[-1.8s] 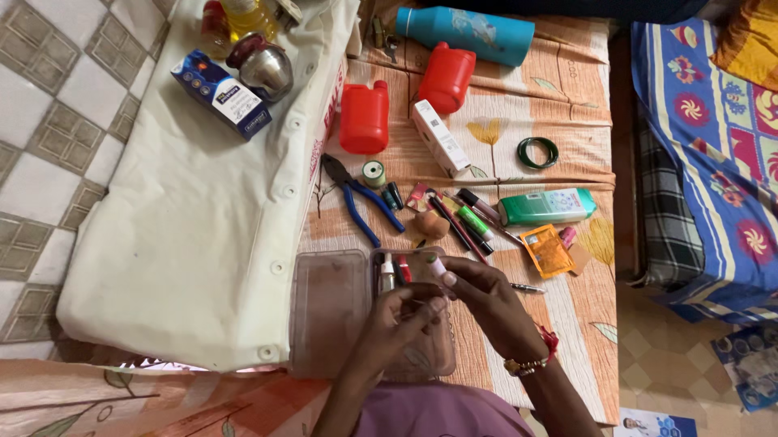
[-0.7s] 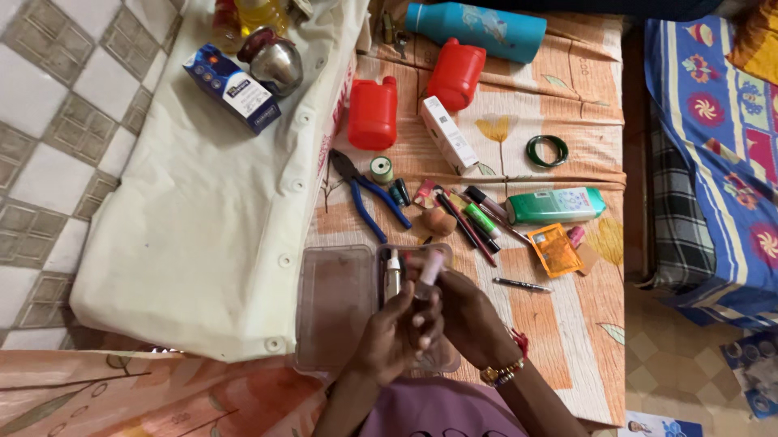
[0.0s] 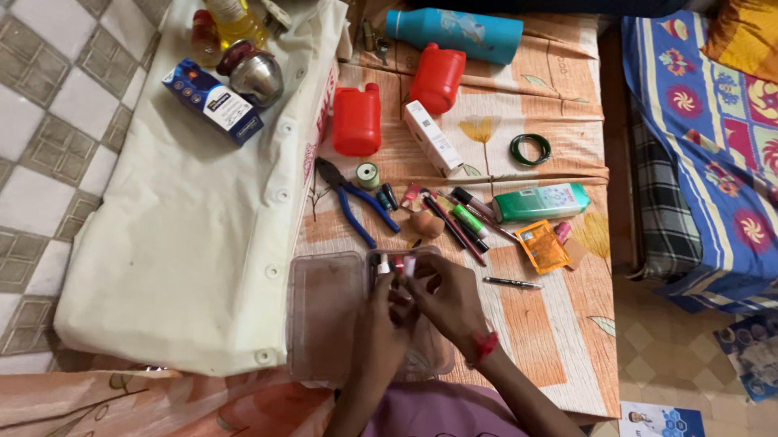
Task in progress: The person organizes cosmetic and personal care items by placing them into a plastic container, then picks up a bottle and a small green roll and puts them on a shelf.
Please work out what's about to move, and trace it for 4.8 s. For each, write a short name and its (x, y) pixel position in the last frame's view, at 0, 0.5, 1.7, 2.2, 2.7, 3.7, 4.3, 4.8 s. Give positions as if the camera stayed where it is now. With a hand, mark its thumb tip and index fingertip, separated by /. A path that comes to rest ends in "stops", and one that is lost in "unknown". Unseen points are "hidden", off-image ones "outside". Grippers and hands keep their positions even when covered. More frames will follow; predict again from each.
small cosmetic bottle with pale pink cap: (408, 268) (395, 286) (408, 275) stops
green lip balm tube: (470, 221) (458, 219) (440, 269) (424, 262) (418, 280) stops
small teal and black cosmetic bottles: (387, 198) (387, 198) (387, 198) (387, 198) (387, 198) (382, 197) (402, 207) (401, 280)
left hand: (415, 308)/(398, 275) (401, 300)/(399, 296) (405, 306)/(382, 300) (392, 315)/(377, 296) (376, 317)/(383, 293) (401, 304)/(381, 303) (383, 296)/(380, 285) (396, 296)/(392, 274)
right hand: (404, 276)/(410, 264) (464, 237)/(470, 223) (434, 286)/(447, 263) (419, 279)/(430, 261) (418, 276)/(419, 262) (385, 204)/(382, 191) (404, 208)/(399, 198) (421, 274)/(411, 256)

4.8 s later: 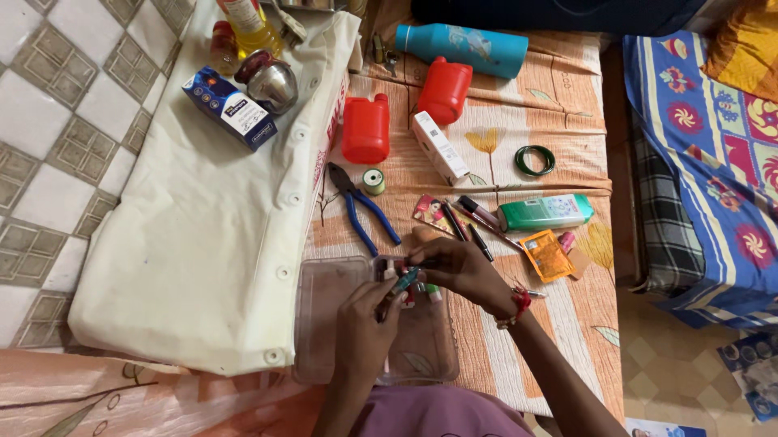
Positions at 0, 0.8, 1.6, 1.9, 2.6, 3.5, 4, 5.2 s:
small teal and black cosmetic bottles: (406, 280) (421, 282) (416, 268) stops
black and silver eyeliner pen: (528, 293) (528, 293) (488, 296) (473, 290) (434, 285) (421, 286) stops
red cosmetic pencil: (461, 228) (461, 228) (461, 228) (461, 228) (461, 228) (461, 266) (412, 287) (405, 331)
long black cosmetic pencil: (453, 223) (453, 223) (453, 223) (453, 223) (453, 223) (453, 223) (453, 223) (431, 237)
left hand: (400, 299)/(396, 277) (417, 288)/(413, 276) (415, 293)/(416, 278) (417, 295)/(423, 285) (413, 303)/(415, 293) (390, 288)/(390, 274) (408, 308)/(408, 287) (402, 307)/(397, 304)
right hand: (424, 277)/(414, 260) (428, 294)/(436, 279) (498, 311)/(489, 292) (472, 302)/(476, 285) (432, 288)/(434, 270) (480, 302)/(483, 302) (437, 276)/(440, 269) (440, 265)/(447, 260)

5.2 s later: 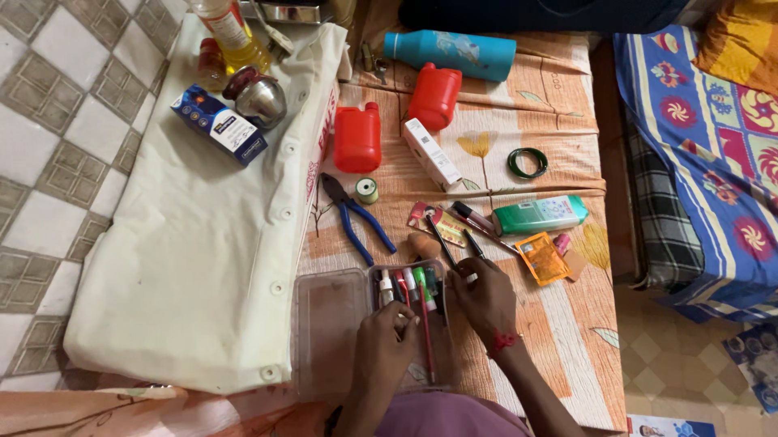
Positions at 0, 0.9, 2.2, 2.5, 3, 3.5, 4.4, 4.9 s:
long black cosmetic pencil: (444, 248) (419, 295) (406, 289) (409, 293) (408, 293) (425, 306) (428, 298) (441, 305)
left hand: (417, 319)/(411, 316) (425, 283)/(420, 275) (396, 272)/(412, 260) (398, 274)/(410, 264) (387, 268)/(407, 268) (412, 280)/(430, 287) (396, 267)/(411, 267) (425, 286)/(435, 287)
right hand: (452, 274)/(458, 269) (436, 329)/(428, 330) (439, 328)/(432, 347) (446, 325)/(438, 342) (448, 328)/(438, 348) (441, 308)/(449, 347) (450, 327)/(451, 361) (444, 315)/(442, 338)

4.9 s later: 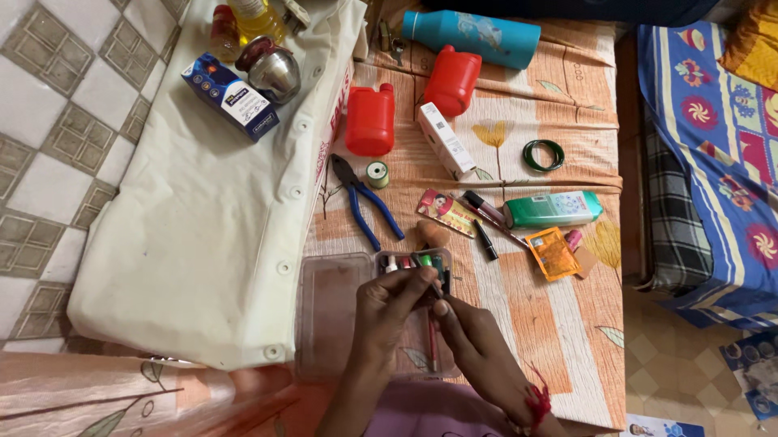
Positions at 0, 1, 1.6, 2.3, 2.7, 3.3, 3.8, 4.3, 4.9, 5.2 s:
long black cosmetic pencil: (438, 294) (393, 317) (397, 308) hidden hidden hidden hidden hidden hidden hidden
short black eyeliner tube: (486, 240) (479, 256) (414, 315) hidden hidden hidden hidden hidden hidden hidden
orange sachet: (553, 254) (553, 254) (553, 254) (521, 246) (456, 282) (449, 296) (450, 339) (472, 313) (474, 324) (468, 333)
small clear plastic wrapper: hidden hidden hidden hidden (544, 262) (544, 262) (559, 270) (518, 284) hidden hidden
left hand: (424, 275)/(433, 277) (399, 325)/(386, 312) (400, 313)/(391, 326) (396, 315)/(401, 312) (411, 304)/(413, 295) (412, 316)/(411, 304) (412, 349)/(415, 328) (415, 337)/(421, 318) (451, 373)/(434, 307) (424, 369)/(432, 310)
right hand: (441, 305)/(437, 328) (475, 274)/(483, 253) (418, 340)/(415, 306) (497, 279)/(504, 271) (443, 337)/(434, 321) (435, 329)/(429, 327) (567, 281)/(567, 267) (517, 311)/(512, 300) (514, 309)/(512, 302) (555, 267)/(573, 246)

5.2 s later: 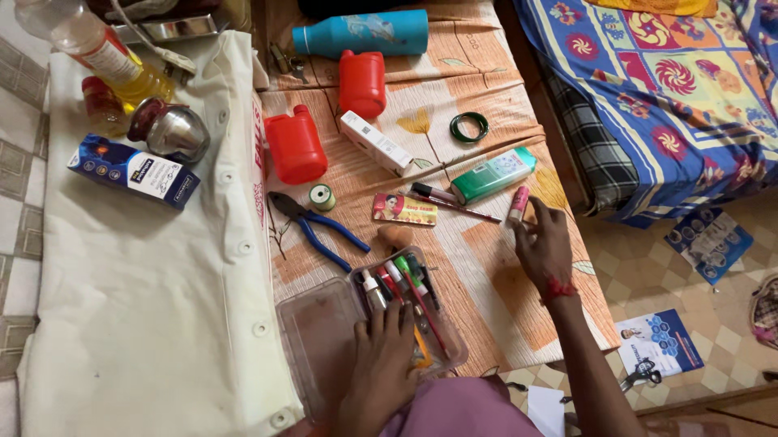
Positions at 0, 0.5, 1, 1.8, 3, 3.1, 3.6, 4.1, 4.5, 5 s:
orange sachet: (419, 347) (405, 350) (391, 355) (360, 366) stops
pink lip balm tube: (518, 206) (488, 246) (432, 320) (385, 355) stops
tan square sponge: (503, 225) (503, 225) (503, 225) (492, 274) (385, 383) (381, 389) stops
thin maroon striped pencil: (457, 209) (457, 209) (457, 209) (457, 209) (417, 233) (422, 238) (385, 308) (375, 319) (370, 330) (370, 330)
mauve lip gloss with black cap: (434, 193) (434, 193) (434, 193) (434, 193) (434, 193) (434, 193) (434, 193) (434, 193) (434, 193) (431, 235)
left hand: (416, 367)/(408, 308) (401, 329)/(400, 315) (424, 338)/(413, 312) (414, 337)/(413, 319) (410, 363)/(404, 356) (410, 359)/(404, 356) (378, 311)/(372, 289) (377, 315)/(374, 300) (380, 317)/(377, 292) (387, 335)/(386, 294)
right hand: (517, 226)/(529, 201) (490, 264)/(487, 239) (438, 330)/(430, 293) (492, 272)/(491, 260) (457, 252)/(457, 248) (463, 260)/(462, 255) (444, 348)/(439, 342) (438, 354)/(440, 345) (454, 239)/(443, 229) (438, 246)/(438, 233)

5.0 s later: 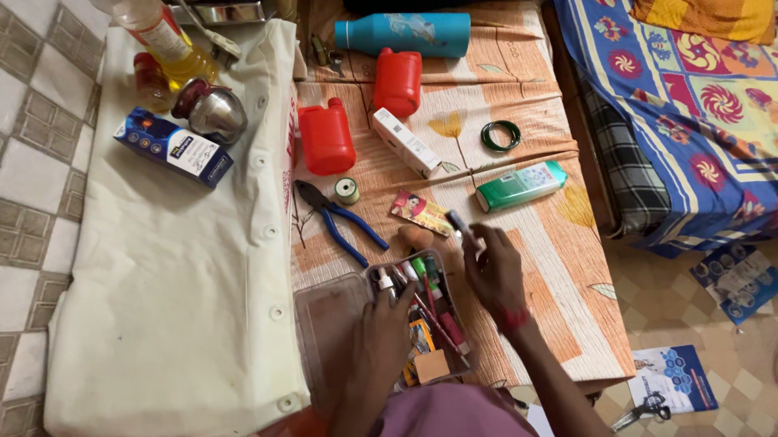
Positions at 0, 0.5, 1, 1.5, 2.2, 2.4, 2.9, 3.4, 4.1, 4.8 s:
mauve lip gloss with black cap: (463, 231) (443, 322) hidden hidden hidden hidden hidden hidden hidden hidden
red and yellow printed card packet: (422, 214) (422, 214) (422, 214) (440, 219) (418, 314) (417, 323) (397, 335) stops
small green thread spool: (346, 191) (346, 191) (346, 191) (346, 191) (346, 191) (346, 191) (346, 191) (340, 187) (383, 241) (402, 273)
peach egg-shaped makeup sponge: (416, 237) (416, 237) (416, 237) (416, 237) (416, 237) (416, 237) (416, 237) (416, 237) (416, 237) (397, 250)
left hand: (408, 324)/(411, 285) (400, 311)/(399, 292) (427, 335)/(417, 309) (429, 335)/(409, 316) (387, 301)/(387, 287) (385, 303)/(382, 282) (368, 268)/(366, 262) (351, 199)/(321, 171) (381, 239)/(373, 226) (377, 233)/(373, 216)
right hand: (468, 242)/(470, 230) (439, 331)/(450, 328) (451, 297)/(448, 293) (452, 230)/(458, 218) (425, 340)/(429, 319) (422, 329)/(425, 318) (439, 232)/(442, 229) (458, 259)/(455, 262) (435, 312)/(468, 267) (393, 270)/(386, 255)

